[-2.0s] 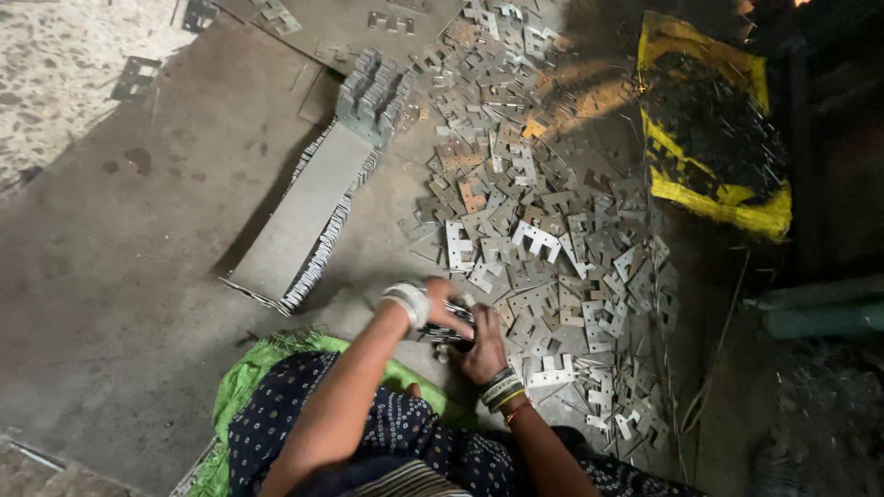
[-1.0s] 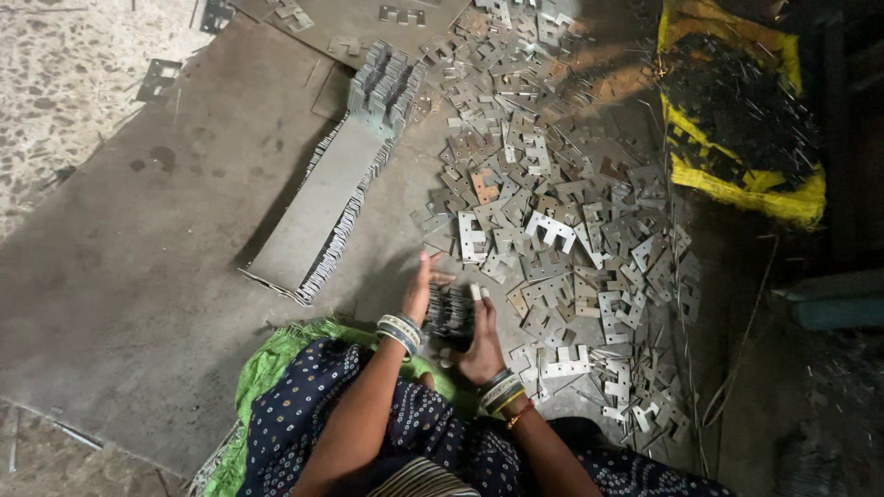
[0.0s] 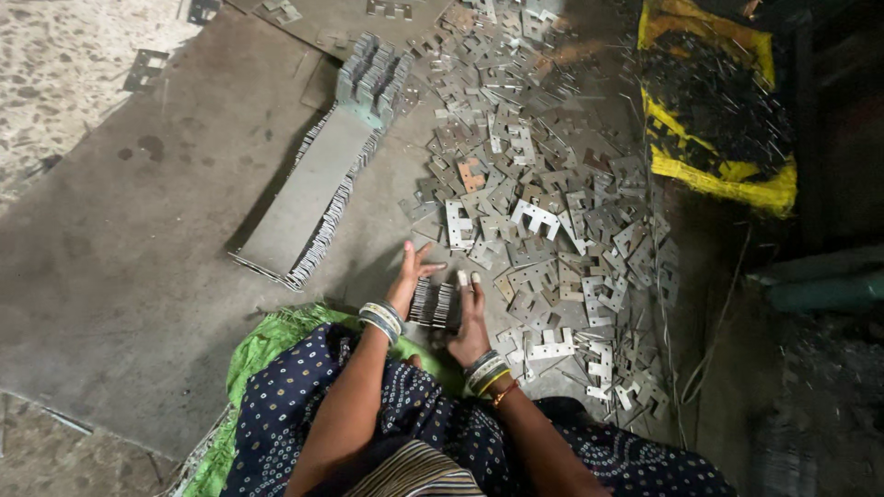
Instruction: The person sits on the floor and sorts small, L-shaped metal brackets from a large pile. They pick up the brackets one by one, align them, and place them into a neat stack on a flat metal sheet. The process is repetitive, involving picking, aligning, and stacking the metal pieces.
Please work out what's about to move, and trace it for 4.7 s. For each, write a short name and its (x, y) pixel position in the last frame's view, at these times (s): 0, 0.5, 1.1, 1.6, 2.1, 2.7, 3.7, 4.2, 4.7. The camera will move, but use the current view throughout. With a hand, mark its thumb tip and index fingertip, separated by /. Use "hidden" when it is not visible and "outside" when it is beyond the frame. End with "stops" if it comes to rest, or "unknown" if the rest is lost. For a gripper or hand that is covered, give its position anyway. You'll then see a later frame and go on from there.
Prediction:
aligned stack of E-shaped metal plates: (435, 304) (435, 306) (381, 224) (328, 145) (358, 121) stops
bunch of E-shaped metal plates: hidden hidden hidden hidden hidden hidden (433, 237) (433, 259) (420, 249)
left hand: (407, 244)/(434, 244) (410, 237)/(416, 238) (268, 217)/(283, 213) (255, 223)/(278, 216) (268, 218)/(291, 210) (303, 217)/(325, 213) (417, 230)/(421, 238) (422, 223)/(450, 240) (416, 224)/(421, 231)
right hand: (445, 329)/(473, 273) (441, 335)/(447, 285) (381, 239)/(387, 222) (330, 178)/(346, 123) (391, 130)/(421, 75) (443, 171)/(465, 140) (504, 259)/(514, 240) (491, 255)/(497, 228) (493, 235)/(500, 229)

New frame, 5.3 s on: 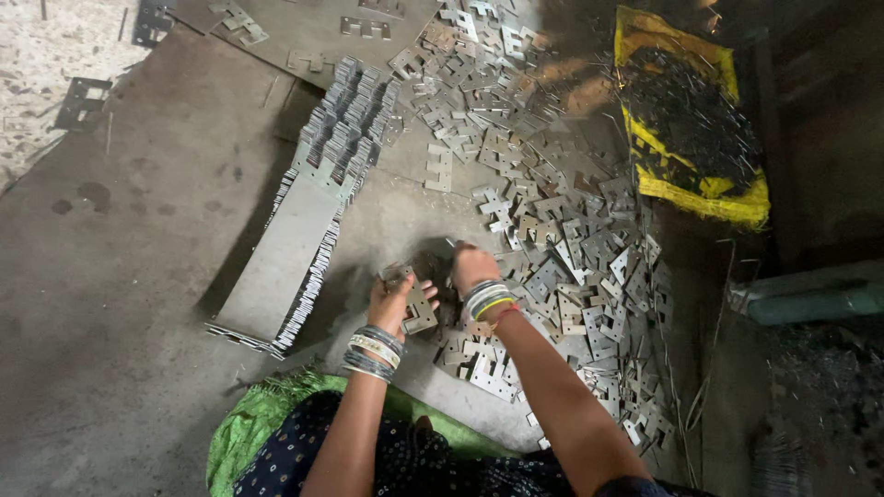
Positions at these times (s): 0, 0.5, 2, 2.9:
bunch of E-shaped metal plates: (413, 304) (428, 301) (387, 315) (387, 315)
left hand: (411, 276)/(407, 269) (410, 257)/(415, 264) (478, 313)/(471, 274) (505, 323)/(502, 320)
right hand: (464, 265)/(463, 252) (479, 270)/(473, 258) (501, 298)/(489, 296) (523, 272)/(496, 282)

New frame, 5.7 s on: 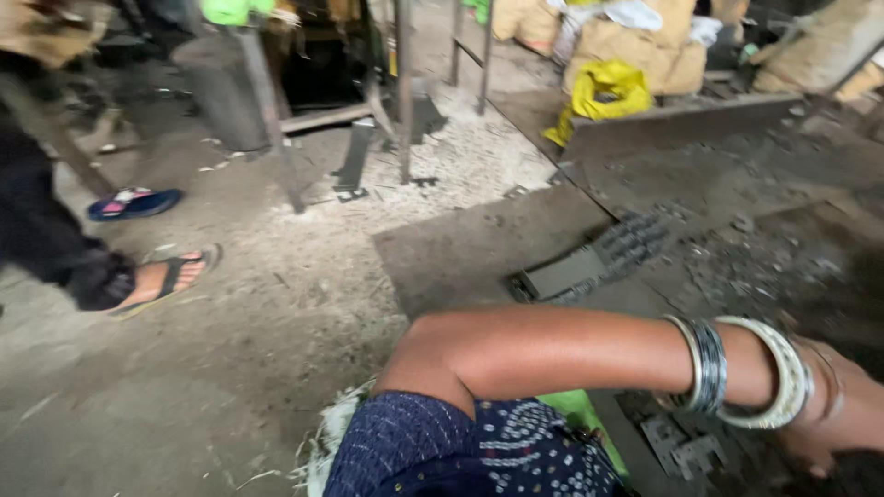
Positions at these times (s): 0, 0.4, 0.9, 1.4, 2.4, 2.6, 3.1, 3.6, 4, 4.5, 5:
bunch of E-shaped metal plates: hidden hidden hidden (621, 388) (661, 405) (664, 410) (686, 413) (714, 402) (672, 410) (667, 393) (662, 400)
left hand: (815, 473)/(869, 448) (726, 337)/(739, 314) (699, 373)/(697, 360) (629, 391)/(620, 361) (673, 383)/(675, 398) (672, 410)/(678, 410) (695, 420)/(703, 415) (712, 366)/(707, 390) (690, 371)/(673, 391) (674, 361)/(684, 370) (662, 360)/(680, 386)
right hand: outside/(758, 467) outside/(775, 494) (744, 403)/(742, 382) (775, 487)/(779, 473) (721, 434)/(746, 440) (707, 446)/(734, 461) (746, 479)/(751, 473) (745, 440)/(753, 431) (748, 408)/(759, 387) (723, 468)/(736, 470) (709, 454)/(714, 432)

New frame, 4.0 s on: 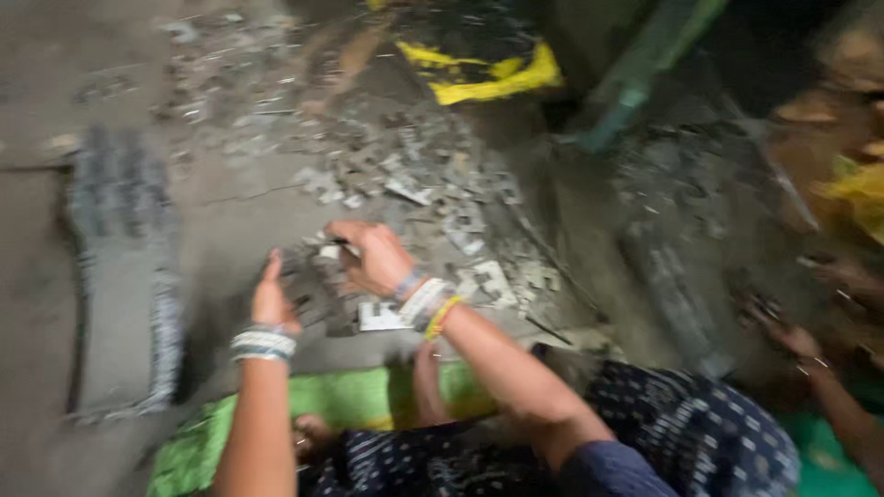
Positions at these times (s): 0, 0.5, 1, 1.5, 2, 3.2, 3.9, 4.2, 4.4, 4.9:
bunch of E-shaped metal plates: (307, 287) (290, 299) (296, 306) (293, 310) (276, 304) (285, 311) (269, 309) (262, 312) (263, 312) (271, 310)
left hand: (274, 253)/(286, 269) (256, 273)/(271, 261) (248, 281)/(286, 271) (252, 283)/(291, 283) (232, 284)/(278, 274) (231, 280)/(287, 272) (216, 283)/(278, 274) (212, 284)/(268, 278) (212, 286)/(268, 280) (225, 285)/(269, 275)
right hand: (346, 263)/(330, 237) (372, 276)/(376, 265) (363, 294)/(345, 274) (347, 268)/(338, 259) (313, 265)/(306, 245) (383, 282)/(377, 272) (370, 314)/(347, 303) (388, 308)/(358, 299) (387, 305)/(396, 278) (395, 308)/(410, 275)

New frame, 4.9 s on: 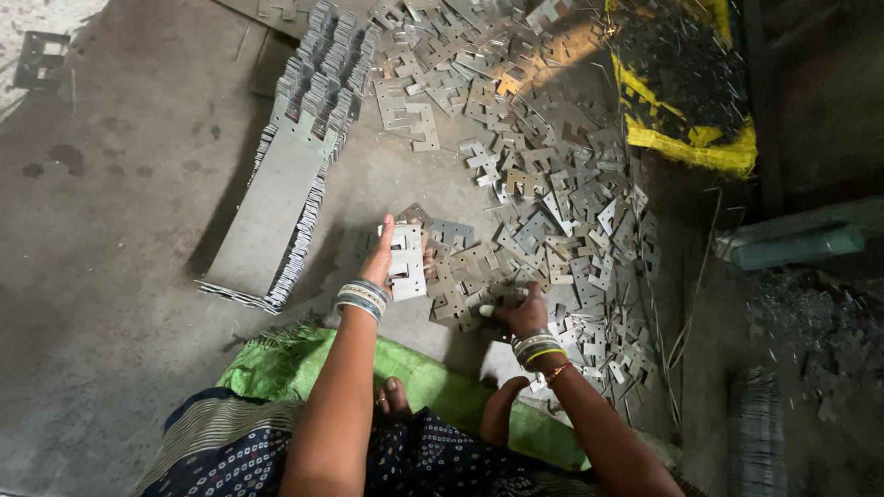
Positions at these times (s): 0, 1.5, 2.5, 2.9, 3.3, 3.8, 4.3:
bunch of E-shaped metal plates: (406, 260) (387, 257) (405, 265) (402, 265) (405, 264) (385, 257) (370, 246)
left hand: (385, 217)/(418, 227) (375, 215)/(407, 235) (395, 224)/(408, 229) (391, 226)/(417, 243) (391, 232)/(409, 238) (367, 216)/(380, 221) (352, 211)/(377, 221)
right hand: (491, 311)/(518, 288) (462, 255)/(462, 237) (482, 267)/(477, 260) (493, 259)/(477, 252) (489, 275)/(481, 254) (472, 266)/(464, 242) (430, 223)/(413, 216)

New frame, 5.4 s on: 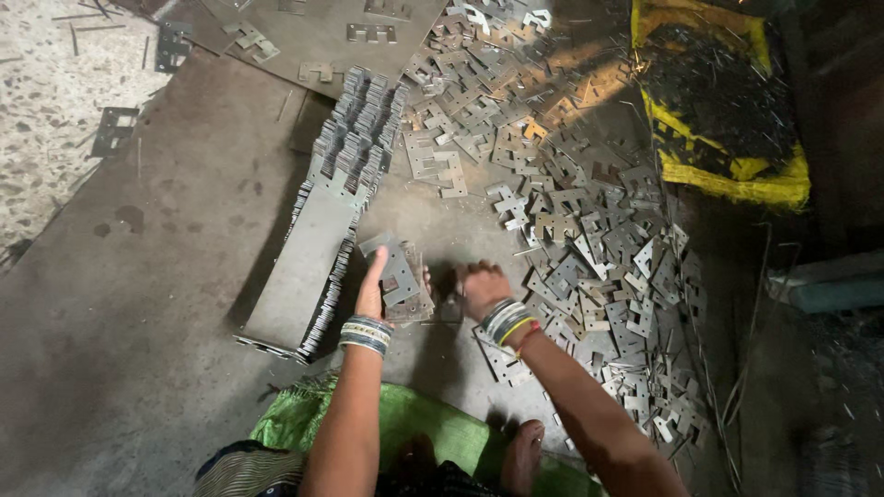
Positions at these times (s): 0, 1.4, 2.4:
bunch of E-shaped metal plates: (399, 279) (386, 273) (306, 272)
left hand: (377, 248)/(412, 256) (371, 247)/(393, 248) (272, 220)/(288, 231)
right hand: (453, 292)/(458, 263) (453, 250)/(455, 238) (331, 302)/(341, 238)

